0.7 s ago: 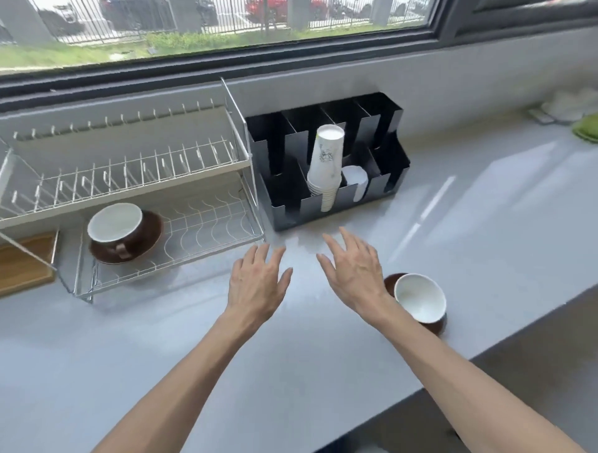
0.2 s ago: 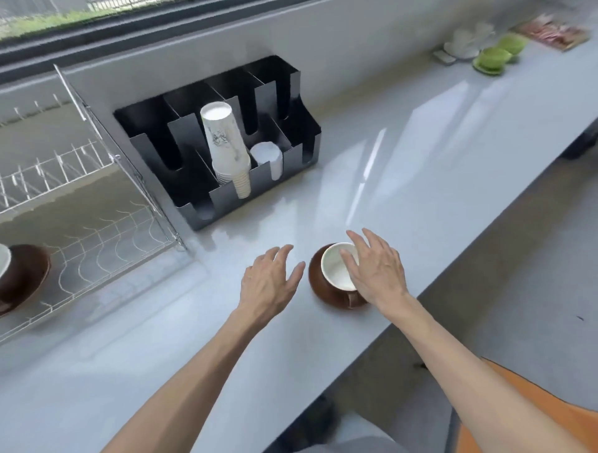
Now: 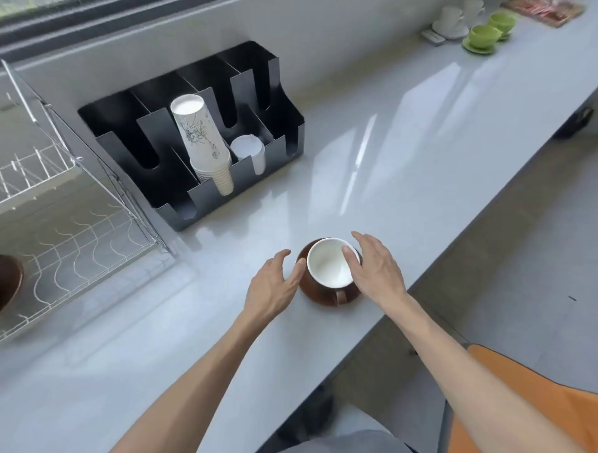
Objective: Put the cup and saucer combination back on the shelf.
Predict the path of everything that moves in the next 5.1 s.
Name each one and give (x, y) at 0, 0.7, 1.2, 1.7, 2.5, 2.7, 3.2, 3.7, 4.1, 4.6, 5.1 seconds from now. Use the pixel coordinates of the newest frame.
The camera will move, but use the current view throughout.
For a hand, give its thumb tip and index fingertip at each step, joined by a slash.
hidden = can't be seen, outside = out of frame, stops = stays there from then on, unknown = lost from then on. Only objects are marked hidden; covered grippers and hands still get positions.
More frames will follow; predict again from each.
brown cup with white interior on brown saucer: (331, 269) (334, 269) (323, 273) (261, 277) (127, 316) (98, 309) (63, 262) (57, 232) (63, 227) (60, 227) (9, 237)
left hand: (302, 259)/(289, 250) (318, 258)/(308, 254) (304, 262)/(300, 255) (237, 270)/(238, 265) (93, 316)/(98, 307) (62, 310)/(69, 300) (27, 262)/(38, 257) (26, 230)/(43, 239) (34, 220)/(45, 230) (28, 222)/(45, 230) outside
right hand: (346, 248)/(355, 234) (359, 250)/(351, 254) (348, 252)/(342, 263) (283, 249)/(278, 257) (146, 276)/(155, 295) (116, 268)/(125, 288) (81, 229)/(91, 246) (78, 205)/(87, 223) (74, 199)/(85, 201) (72, 200)/(84, 200) (17, 231)/(31, 220)

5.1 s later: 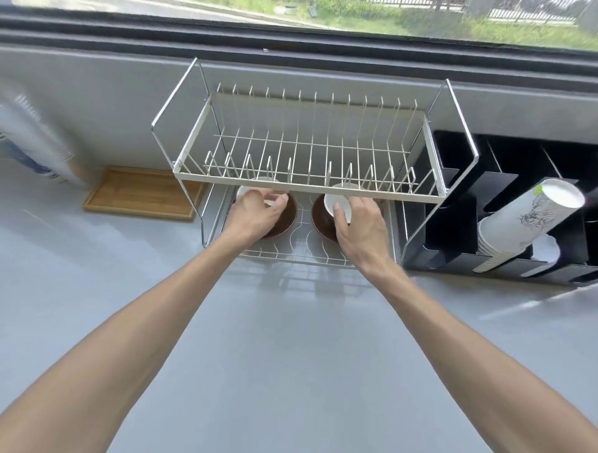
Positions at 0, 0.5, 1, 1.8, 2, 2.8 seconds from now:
left hand: (285, 193)/(284, 197) (237, 195)/(231, 192) (239, 199)/(238, 195) (294, 214)/(297, 199) (317, 206)/(308, 201) (331, 211)/(313, 208)
right hand: (340, 205)/(344, 198) (281, 199)/(288, 200) (281, 198)/(286, 204) (333, 200)/(336, 187) (359, 197)/(366, 189) (370, 209)/(366, 205)

